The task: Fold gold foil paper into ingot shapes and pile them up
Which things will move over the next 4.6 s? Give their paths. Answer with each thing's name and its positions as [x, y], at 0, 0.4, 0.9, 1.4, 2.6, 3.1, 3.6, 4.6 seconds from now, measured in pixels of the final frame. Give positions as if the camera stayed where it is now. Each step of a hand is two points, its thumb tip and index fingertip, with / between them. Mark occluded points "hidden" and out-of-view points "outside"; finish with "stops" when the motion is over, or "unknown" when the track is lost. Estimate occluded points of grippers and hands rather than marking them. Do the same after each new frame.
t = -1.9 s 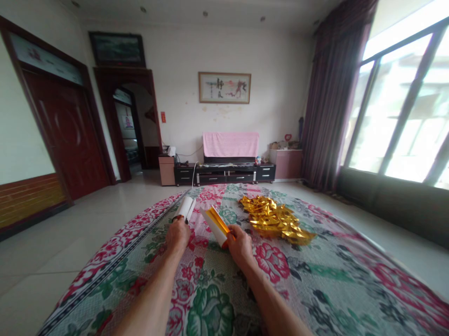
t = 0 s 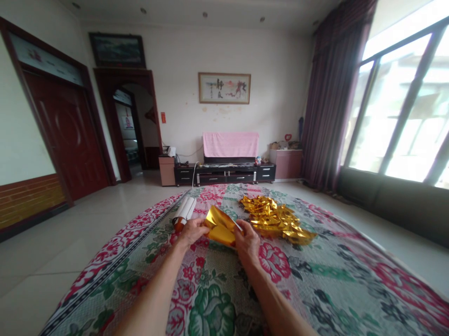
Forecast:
gold foil sheet with white back: [221, 227] [219, 229] [221, 227] [218, 225] [217, 249] [219, 254] [226, 256] [231, 236]
left hand: [209, 230]/[211, 225] [209, 230]/[209, 228] [209, 222]/[209, 217] [212, 224]/[214, 218] [203, 234]/[212, 233] [210, 232]/[219, 219] [219, 228]/[227, 215] [214, 237]/[223, 219]
right hand: [238, 228]/[236, 222] [237, 225]/[237, 222] [239, 225]/[236, 222] [238, 228]/[236, 226] [241, 268]/[232, 262] [245, 252]/[232, 242] [239, 240]/[236, 227] [244, 231]/[250, 221]

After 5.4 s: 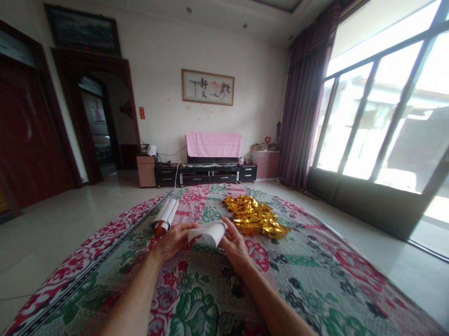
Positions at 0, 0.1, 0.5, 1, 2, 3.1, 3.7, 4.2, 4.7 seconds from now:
gold foil sheet with white back: [208, 233] [209, 234] [211, 233] [209, 236] [207, 243] [208, 246] [206, 241] [207, 246] [208, 246]
right hand: [218, 233]/[221, 218] [220, 232]/[222, 219] [221, 233]/[218, 228] [218, 238]/[216, 227] [221, 243]/[216, 233] [223, 259]/[217, 259] [221, 246]/[224, 255] [224, 243]/[222, 248] [224, 244]/[220, 244]

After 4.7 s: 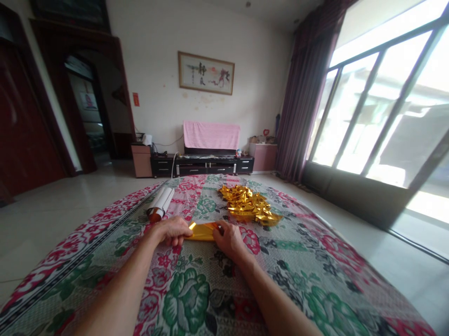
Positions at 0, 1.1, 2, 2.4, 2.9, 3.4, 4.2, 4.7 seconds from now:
left hand: [194, 234]/[186, 239] [194, 235]/[187, 237] [195, 220]/[196, 218] [197, 218]/[199, 220] [194, 216]/[194, 219] [194, 216]/[193, 221] stops
right hand: [218, 230]/[214, 229] [218, 229]/[218, 226] [216, 222]/[218, 210] [219, 219]/[215, 221] [219, 219]/[216, 217] [221, 218]/[217, 217] stops

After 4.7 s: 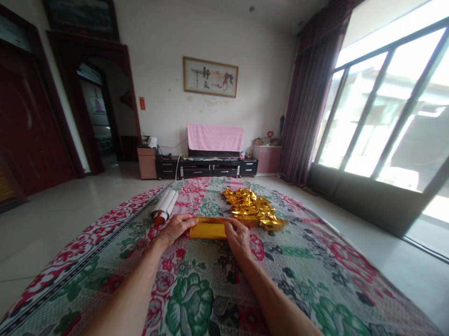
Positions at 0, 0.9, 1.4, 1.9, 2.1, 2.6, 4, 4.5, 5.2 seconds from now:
left hand: [198, 220]/[195, 227] [198, 226]/[196, 232] [199, 226]/[196, 230] [198, 226]/[196, 231] [198, 226]/[195, 232] [199, 226]/[195, 232] [206, 236]/[199, 232] [211, 240]/[200, 231] [209, 241]/[200, 231]
right hand: [228, 222]/[224, 221] [228, 228]/[224, 233] [226, 229]/[224, 234] [227, 229]/[225, 234] [227, 229]/[225, 234] [227, 230]/[225, 234] [221, 238]/[224, 236] [217, 241]/[224, 235] [228, 237]/[223, 237]

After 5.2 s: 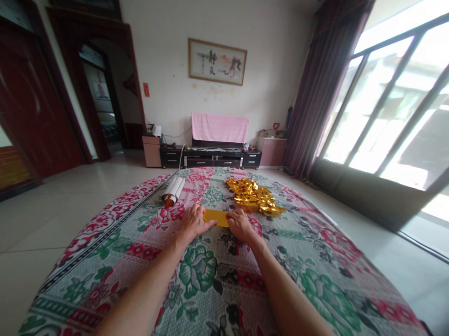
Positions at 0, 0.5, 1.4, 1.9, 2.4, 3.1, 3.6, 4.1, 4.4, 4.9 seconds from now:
left hand: [213, 222]/[205, 214] [212, 222]/[205, 214] [191, 217]/[203, 211] [204, 212]/[213, 211] [212, 223]/[215, 224] [212, 219]/[214, 223] [207, 213]/[208, 212] [205, 207]/[210, 207] [205, 207]/[209, 203] [204, 209]/[207, 212]
right hand: [230, 220]/[226, 219] [224, 222]/[227, 219] [224, 222]/[227, 219] [224, 222]/[227, 219] [224, 222]/[226, 215] [221, 227]/[219, 223] [227, 215]/[223, 216] stops

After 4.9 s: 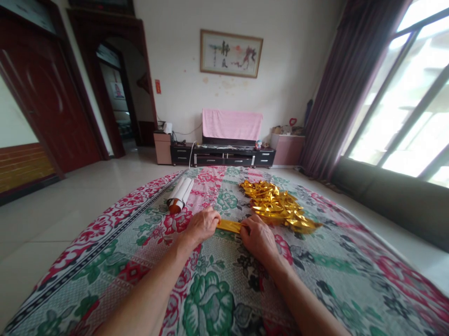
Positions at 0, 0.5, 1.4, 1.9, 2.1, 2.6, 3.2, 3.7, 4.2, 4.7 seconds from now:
left hand: [216, 219]/[219, 222] [217, 219]/[220, 222] [218, 218]/[220, 221] [218, 218]/[220, 221] [217, 218]/[220, 221] [216, 218]/[220, 216] [217, 218]/[219, 213] [217, 217]/[218, 215] [218, 217]/[217, 218] [222, 221]/[217, 222]

